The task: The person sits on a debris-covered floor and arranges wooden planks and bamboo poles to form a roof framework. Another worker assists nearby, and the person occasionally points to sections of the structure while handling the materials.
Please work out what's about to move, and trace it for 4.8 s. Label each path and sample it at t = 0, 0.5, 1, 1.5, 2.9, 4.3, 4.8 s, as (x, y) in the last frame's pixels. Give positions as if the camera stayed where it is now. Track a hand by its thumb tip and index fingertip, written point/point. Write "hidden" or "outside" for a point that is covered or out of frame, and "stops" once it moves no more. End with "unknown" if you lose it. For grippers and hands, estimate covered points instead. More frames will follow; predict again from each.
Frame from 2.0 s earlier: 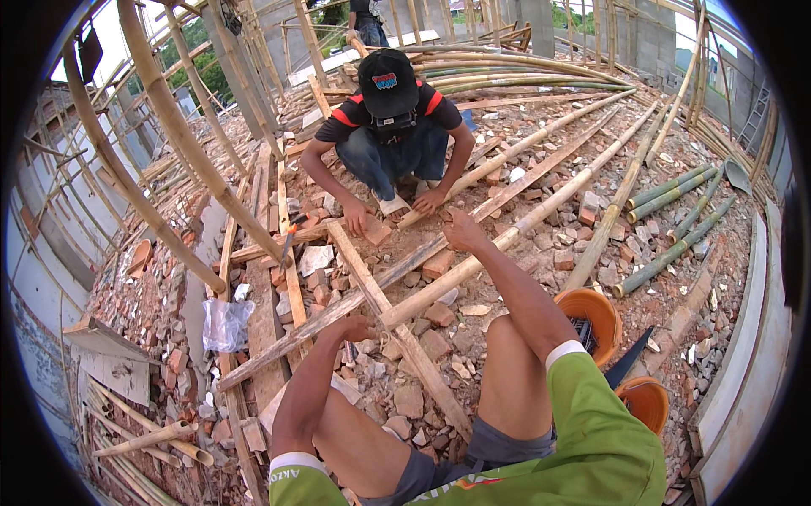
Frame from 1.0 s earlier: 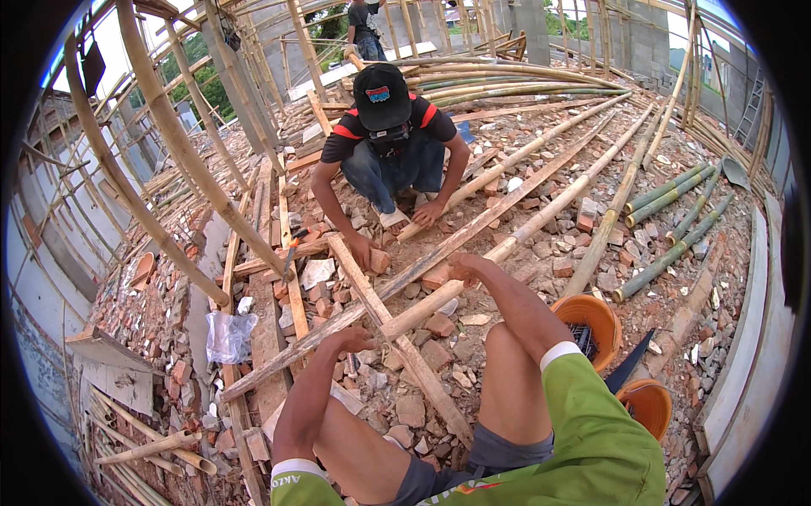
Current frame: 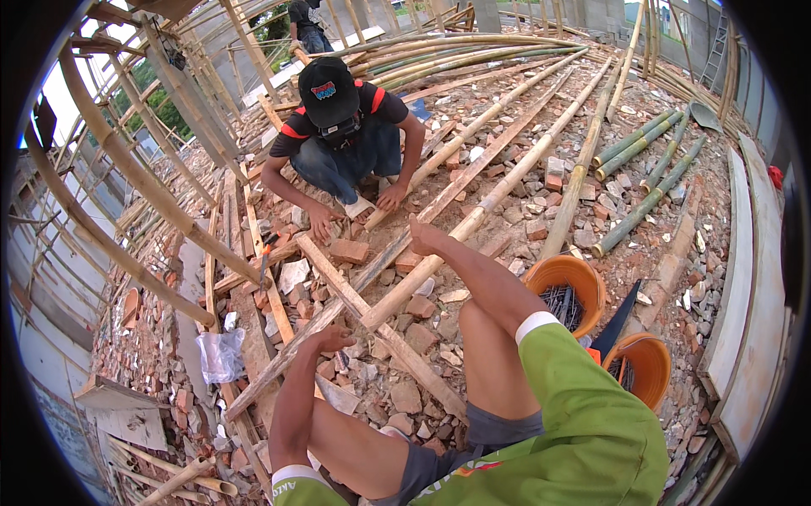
left hand: (355, 344)/(350, 335) (361, 345)/(355, 336) (377, 322)/(379, 312) (365, 309)/(366, 290) (341, 335)/(333, 332) (321, 384)/(314, 374) (336, 350)/(329, 347)
right hand: (416, 245)/(417, 228) (424, 265)/(424, 261) (432, 273)/(432, 265) (366, 313)/(357, 309) (399, 284)/(398, 277) (419, 285)/(414, 277) (416, 283)/(395, 272)

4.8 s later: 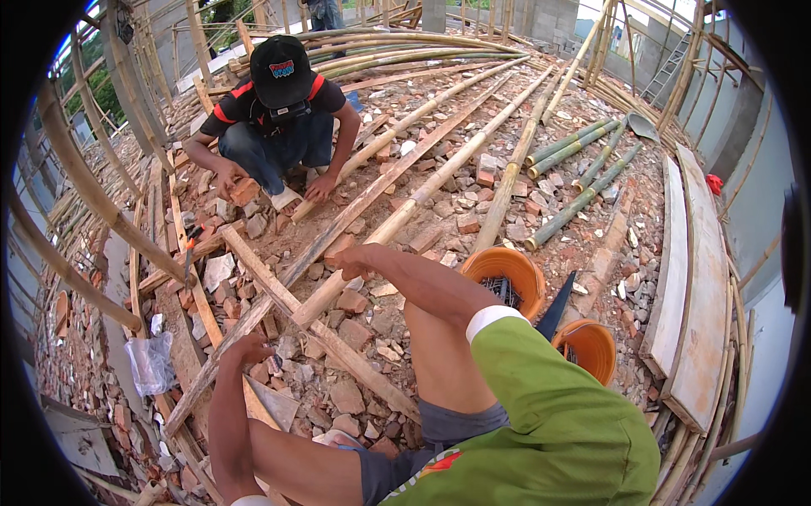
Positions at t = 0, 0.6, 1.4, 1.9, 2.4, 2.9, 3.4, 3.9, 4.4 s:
left hand: (271, 351)/(262, 347) (298, 347)/(289, 338) (290, 356)/(279, 343) stops
right hand: (349, 275)/(327, 264) (352, 271)/(353, 269) (347, 277)/(344, 272) (346, 275)/(346, 272) (349, 273)/(338, 267) (352, 273)/(346, 270) stops

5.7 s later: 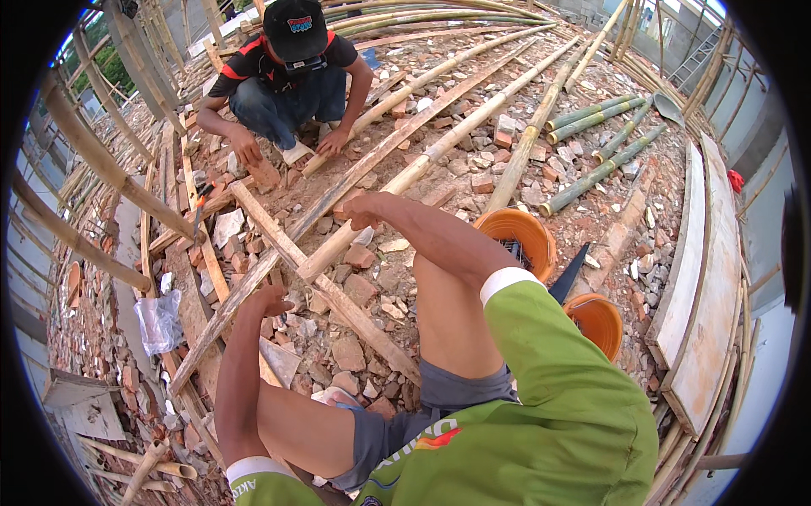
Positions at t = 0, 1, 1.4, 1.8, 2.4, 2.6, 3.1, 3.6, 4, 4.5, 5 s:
left hand: (291, 307)/(283, 293) (306, 306)/(298, 296) (305, 298)/(300, 292) (310, 297)/(305, 289) (302, 304)/(296, 289) (297, 293)/(290, 278) (258, 307)/(254, 307) (267, 302)/(264, 298) (275, 297)/(268, 293) (273, 303)/(266, 302) (276, 304)/(270, 305)

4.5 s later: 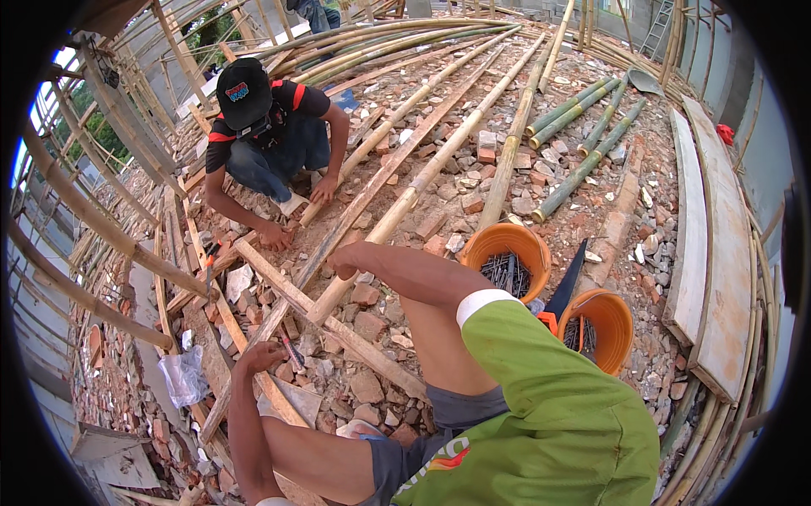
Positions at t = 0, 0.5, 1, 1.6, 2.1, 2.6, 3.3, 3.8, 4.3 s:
left hand: (285, 354)/(280, 354) (289, 353)/(284, 356) (290, 356)/(284, 350) (292, 354)/(286, 347) (291, 353)/(286, 352) (294, 355)/(287, 354) (297, 355)/(290, 347) (294, 354)/(287, 346) (301, 355)/(292, 342)

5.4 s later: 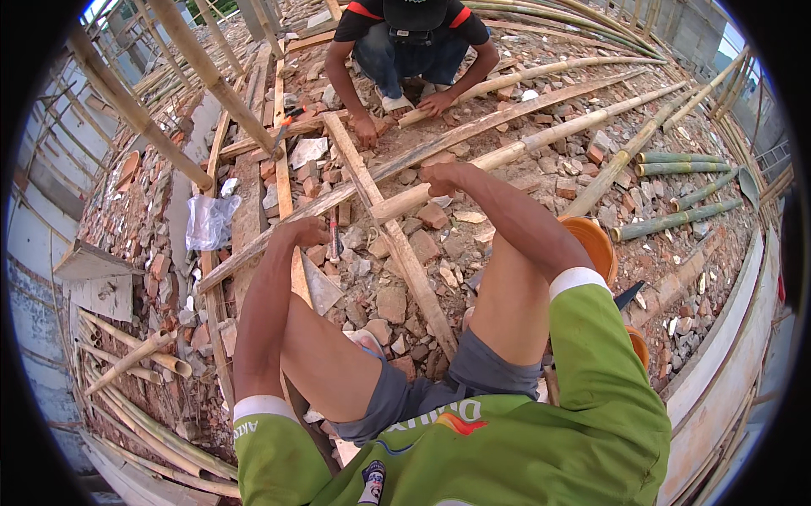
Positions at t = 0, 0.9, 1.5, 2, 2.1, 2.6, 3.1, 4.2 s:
left hand: (330, 241)/(322, 234) (381, 242)/(379, 232) (404, 231)/(399, 224) (381, 205)/(376, 207) (379, 197)/(378, 193) (387, 194)/(388, 191) (363, 201)/(369, 199) (361, 204)/(360, 200)
right hand: (431, 191)/(426, 187) (431, 191)/(428, 184) (423, 194)/(422, 193) (407, 198)/(406, 197) (403, 193)/(400, 191) (393, 202)/(390, 200) (376, 209)/(370, 205) (396, 199)/(390, 199)

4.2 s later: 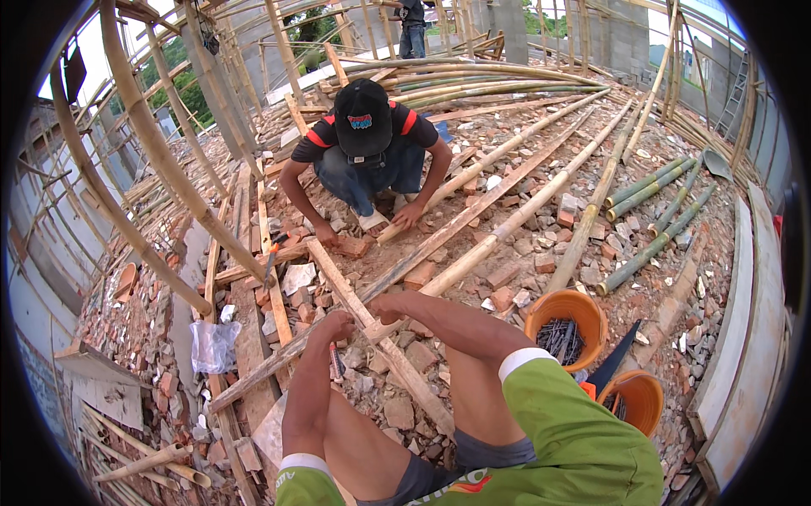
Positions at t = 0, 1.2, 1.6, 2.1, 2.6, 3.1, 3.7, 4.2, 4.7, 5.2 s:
left hand: (352, 331)/(351, 326) (362, 331)/(360, 328) (347, 338)/(347, 330) (345, 346)/(341, 331) (341, 352)/(338, 339) (330, 352)/(330, 337) (342, 349)/(337, 337) (341, 346)/(335, 341) (344, 349)/(343, 339) (342, 346)/(336, 341)
right hand: (383, 322)/(377, 323) (376, 336)/(367, 333) (387, 324)/(383, 322) (390, 318)/(386, 317) (383, 322)/(378, 321) (380, 310)/(375, 308) (392, 308)/(388, 308) (394, 308)/(389, 309) (395, 315)/(395, 315) (391, 317)/(388, 316)

